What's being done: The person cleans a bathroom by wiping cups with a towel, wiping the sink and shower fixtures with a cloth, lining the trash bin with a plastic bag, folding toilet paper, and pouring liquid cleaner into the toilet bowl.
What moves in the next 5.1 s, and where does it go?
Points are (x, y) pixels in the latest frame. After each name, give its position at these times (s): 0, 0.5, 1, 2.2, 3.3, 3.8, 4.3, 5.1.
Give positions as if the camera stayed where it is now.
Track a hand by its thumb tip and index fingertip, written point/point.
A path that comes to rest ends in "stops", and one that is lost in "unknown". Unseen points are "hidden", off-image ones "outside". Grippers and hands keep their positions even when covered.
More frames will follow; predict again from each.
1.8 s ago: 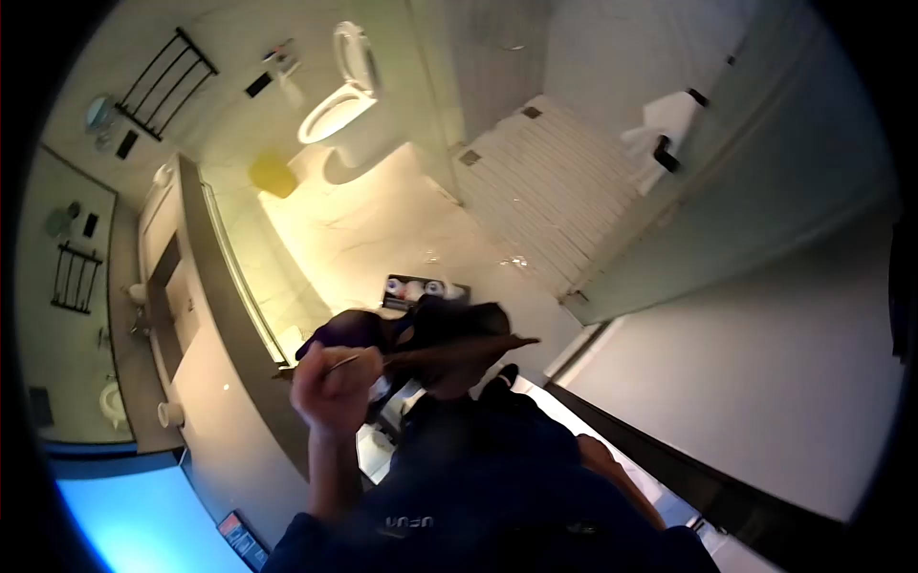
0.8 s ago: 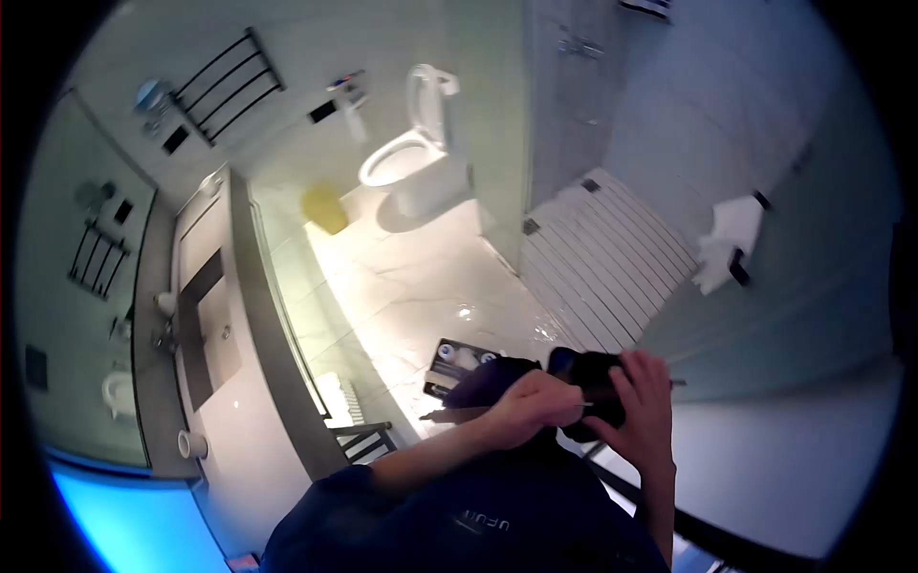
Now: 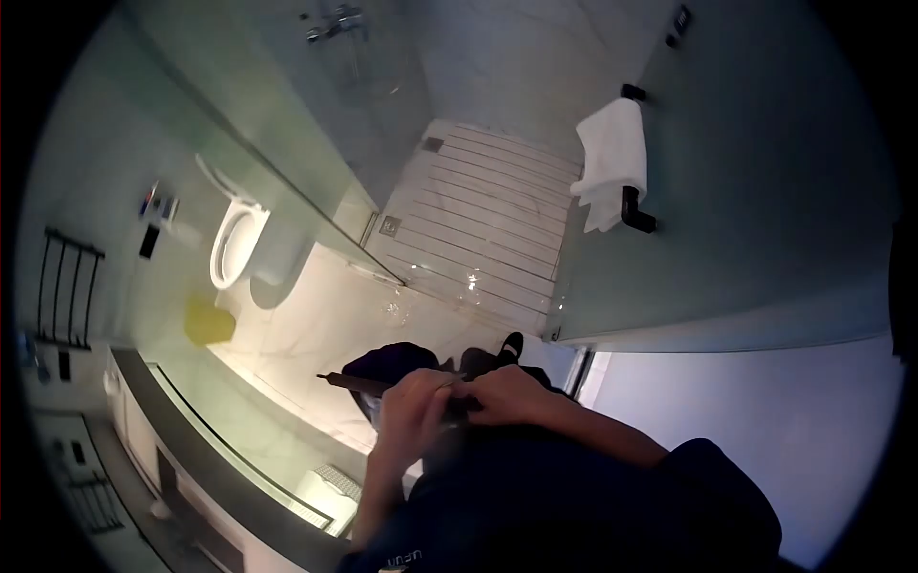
dark brown hanging organizer bag: (402, 370) (536, 185) (567, 180) (561, 204) (469, 167) (469, 167) hidden hidden
white wiping towel: hidden (500, 211) (546, 190) (556, 191) (521, 197) (405, 243) (225, 312) (179, 521)
left hand: (442, 384)/(455, 382) (599, 193)/(600, 199) (645, 208)/(647, 199) (551, 225)/(557, 216) (574, 232)/(581, 226) (406, 289)/(413, 280) (216, 369)/(225, 343) (188, 522)/(189, 527)
right hand: (469, 415)/(464, 397) (547, 281)/(553, 275) (579, 251)/(588, 252) (584, 242)/(593, 247) (552, 228)/(544, 242) (386, 200)/(387, 209) (224, 264)/(230, 268) (158, 429)/(166, 434)

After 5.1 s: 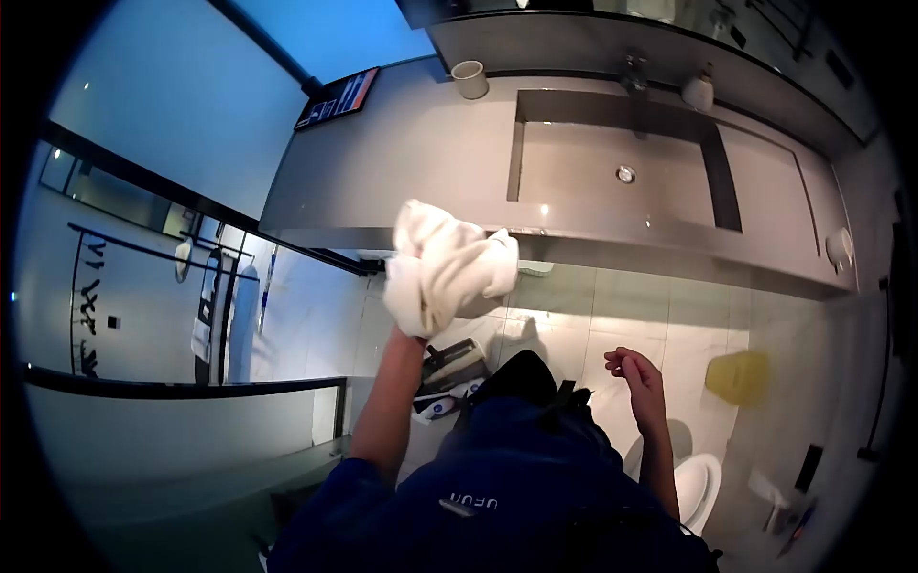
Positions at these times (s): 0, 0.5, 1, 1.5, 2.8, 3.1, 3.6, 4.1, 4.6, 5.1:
white wiping towel: (448, 269) (408, 141) (400, 126) (405, 128) (429, 77) (435, 54) (444, 81) (458, 91) (477, 56) (469, 75)
ribbed gray cup: (470, 79) (470, 79) (480, 80) (599, 155) (573, 111) (533, 83) (531, 86) (537, 109) (531, 111) (524, 114)
left hand: (446, 268)/(448, 251) (394, 121)/(380, 109) (483, 89)/(478, 87) (426, 150)/(416, 146) (413, 97)/(441, 93) (498, 74)/(523, 82) (516, 91)/(530, 98) (519, 122)/(528, 115) (515, 75)/(513, 61) (473, 68)/(486, 68)
right hand: (625, 361)/(613, 353) (625, 228)/(616, 230) (591, 138)/(578, 143) (612, 131)/(605, 136) (588, 84)/(584, 84) (531, 83)/(537, 55) (520, 72)/(537, 60) (533, 77)/(532, 87) (543, 82)/(521, 92) (523, 76)/(522, 89)

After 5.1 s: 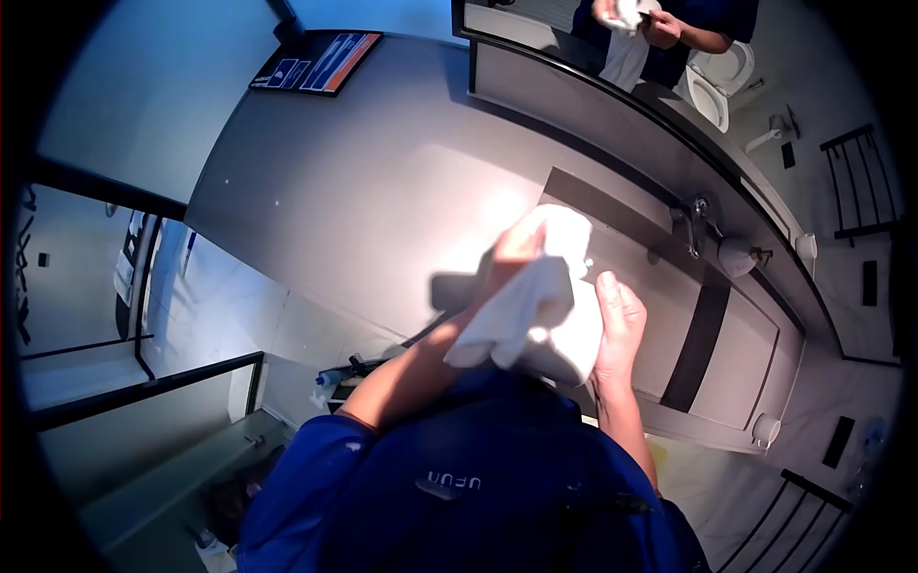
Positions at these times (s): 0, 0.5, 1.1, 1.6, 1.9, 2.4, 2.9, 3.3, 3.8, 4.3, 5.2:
white wiping towel: (538, 294) (573, 293) (616, 332) (552, 341) (322, 212) (372, 286) (258, 225) (265, 179) (263, 178) (265, 161) (337, 196)
ribbed gray cup: (571, 332) (612, 300) (638, 239) (657, 271) (637, 341) (449, 393) (188, 237) (215, 167) (274, 159) (245, 135) (282, 10)
left hand: (542, 227)/(559, 225) (604, 250)/(611, 235) (599, 356)/(617, 315) (590, 353)/(610, 338) (265, 167)/(283, 118) (329, 265)/(365, 247) (266, 273)/(294, 288) (267, 256)/(298, 234) (259, 235)/(268, 228) (287, 210)/(294, 146) (317, 39)/(304, 22)
right hand: (603, 278)/(591, 305) (676, 321)/(628, 325) (688, 253)/(640, 232) (707, 267)/(665, 232) (700, 280)/(663, 318) (529, 253)/(529, 321) (271, 234)/(286, 219) (277, 183)/(333, 183) (354, 153)/(356, 160) (365, 169)/(371, 168) (365, 243)/(376, 239)

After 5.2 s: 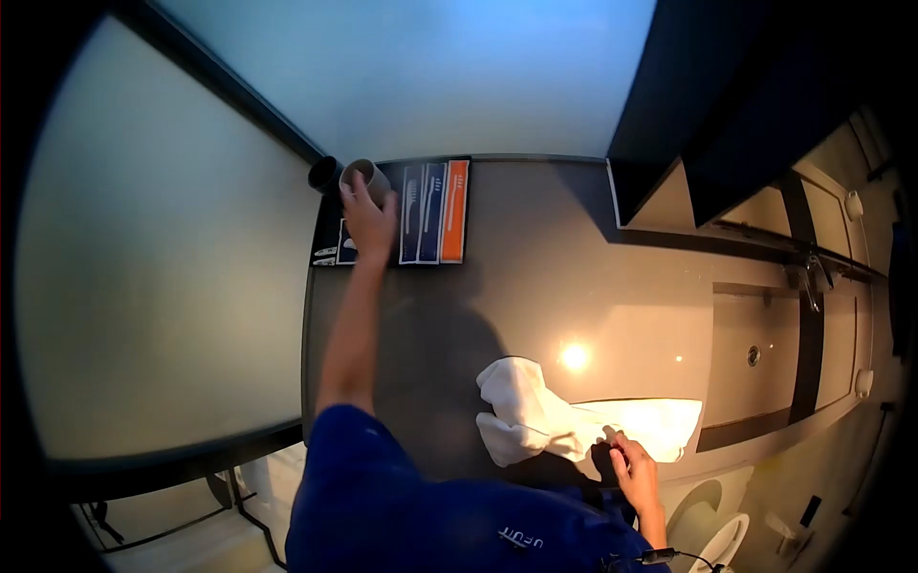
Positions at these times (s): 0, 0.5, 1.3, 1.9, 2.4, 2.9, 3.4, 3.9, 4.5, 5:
white wiping towel: (567, 420) (669, 460) outside outside outside (765, 519) (863, 401) (857, 353) (856, 349) (883, 359)
ribbed gray cup: (364, 183) (518, 288) hidden hidden hidden hidden hidden hidden hidden hidden
left hand: (395, 193)/(362, 171) (615, 484)/(612, 462) (769, 548)/(763, 535) outside outside (783, 501)/(773, 510) (869, 384)/(867, 387) (857, 352)/(855, 348) (853, 363)/(854, 359) (889, 327)/(886, 333)
right hand: (615, 452)/(617, 440) (645, 496)/(665, 465) outside outside outside (766, 537)/(762, 529) (849, 425)/(848, 418) (864, 383)/(862, 380) unknown

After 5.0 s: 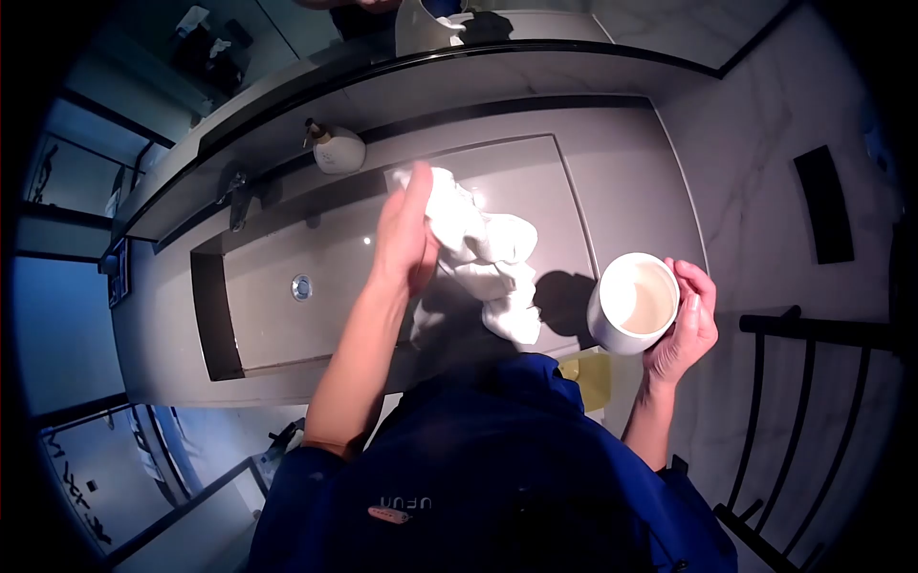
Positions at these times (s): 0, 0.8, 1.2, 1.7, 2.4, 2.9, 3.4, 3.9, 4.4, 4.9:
white wiping towel: (480, 255) (499, 288) (459, 270) (443, 293) (506, 301) (499, 245) (511, 263) (496, 268) (478, 279) (467, 273)
white mug with handle: (634, 302) (582, 375) (564, 323) (571, 278) (573, 315) (593, 259) (597, 261) (629, 307) (567, 397) (532, 357)
left hand: (418, 162)/(453, 181) (561, 415)/(535, 401) (552, 359)/(583, 320) (411, 313)/(428, 292) (505, 223)/(531, 238) (581, 241)/(586, 209) (522, 236)/(553, 220) (438, 233)/(492, 220) (477, 325)/(477, 354) (509, 317)/(541, 340)
right hand: (694, 291)/(669, 283) (571, 315)/(571, 315) (555, 376)/(586, 264) (625, 254)/(560, 241) (620, 267)/(555, 254) (639, 250)/(600, 285) (624, 234)/(585, 211) (634, 235)/(609, 264) (558, 291)/(550, 339) (596, 399)/(563, 300)

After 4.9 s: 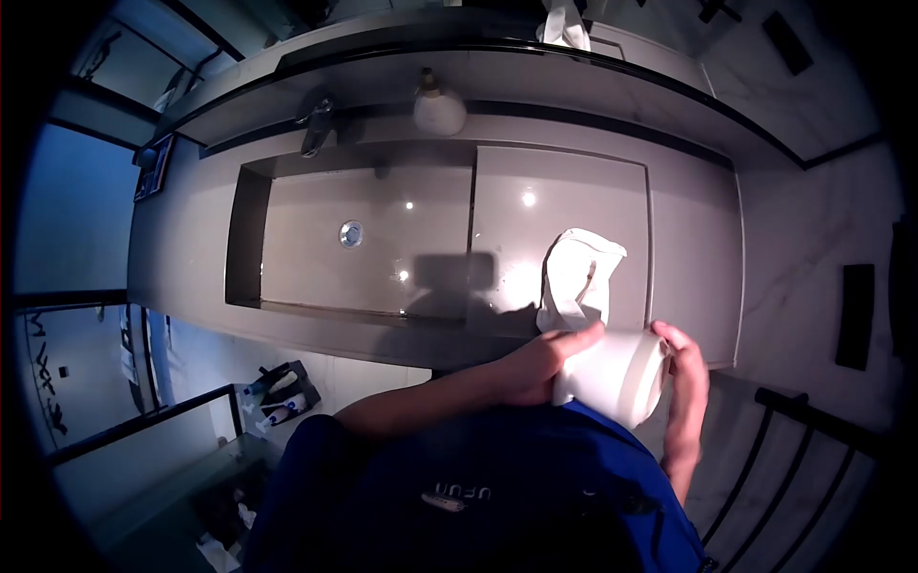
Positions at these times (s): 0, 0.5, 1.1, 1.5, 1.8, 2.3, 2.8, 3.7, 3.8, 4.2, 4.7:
white wiping towel: (578, 279) (569, 289) (572, 295) (618, 291) (597, 280) (585, 276) (598, 263) (616, 309) (592, 294) (566, 284) (502, 300)
white mug with handle: (617, 375) (620, 368) (653, 329) (656, 353) (652, 347) (648, 320) (626, 335) (692, 339) (668, 353) (595, 360) (580, 355)
left hand: (605, 333)/(618, 361) (614, 413)/(600, 395) (547, 365)/(567, 351) (612, 382)/(642, 324) (621, 389)/(631, 363) (604, 361)/(609, 345) (644, 279)/(643, 291) (570, 309)/(598, 321) (641, 401)/(641, 379) (581, 393)/(584, 370) (446, 311)/(431, 282)
right hand: (675, 427)/(667, 333) (635, 385)/(646, 322) (700, 327)/(658, 305) (704, 326)/(659, 304) (690, 350)/(671, 304) (688, 320)/(670, 277) (615, 369)/(682, 307) (730, 355)/(714, 302) (697, 381)/(717, 305) (647, 330)/(585, 326) (620, 355)/(588, 306)

